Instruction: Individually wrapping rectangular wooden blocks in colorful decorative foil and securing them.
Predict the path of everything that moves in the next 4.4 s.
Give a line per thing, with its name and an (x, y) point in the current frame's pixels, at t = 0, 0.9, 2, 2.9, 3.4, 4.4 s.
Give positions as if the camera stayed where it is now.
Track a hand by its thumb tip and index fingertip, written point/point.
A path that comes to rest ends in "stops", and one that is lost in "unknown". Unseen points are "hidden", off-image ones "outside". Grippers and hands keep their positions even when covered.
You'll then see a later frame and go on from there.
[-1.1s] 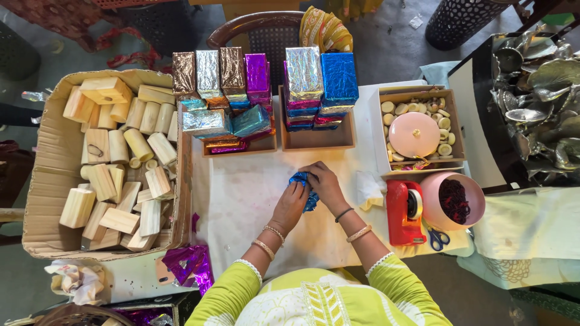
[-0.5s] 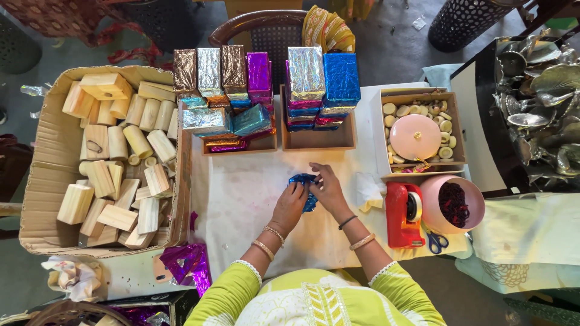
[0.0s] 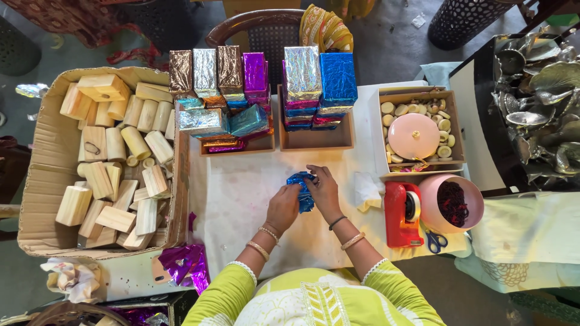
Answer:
left hand: (296, 199)/(300, 186) (295, 178)/(296, 174) (300, 179)/(299, 177) (295, 197)/(298, 186) (292, 198)/(296, 184) (287, 199)/(301, 182)
right hand: (306, 180)/(308, 166) (308, 179)/(307, 172) (306, 180)/(306, 171) (312, 196)/(308, 185) (309, 199)/(309, 183) (379, 210)/(382, 202)

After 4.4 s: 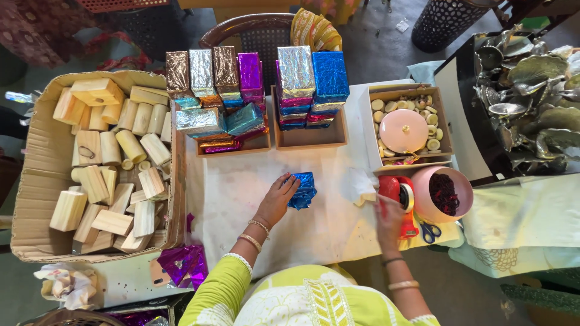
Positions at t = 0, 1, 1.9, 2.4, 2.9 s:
piece of clear tape: hidden (410, 232) (400, 241) (309, 189) (301, 181)
right hand: (375, 204)/(378, 197) (417, 224)/(419, 224) (393, 242)/(395, 242) (312, 189)/(314, 189) (302, 182)/(307, 179)

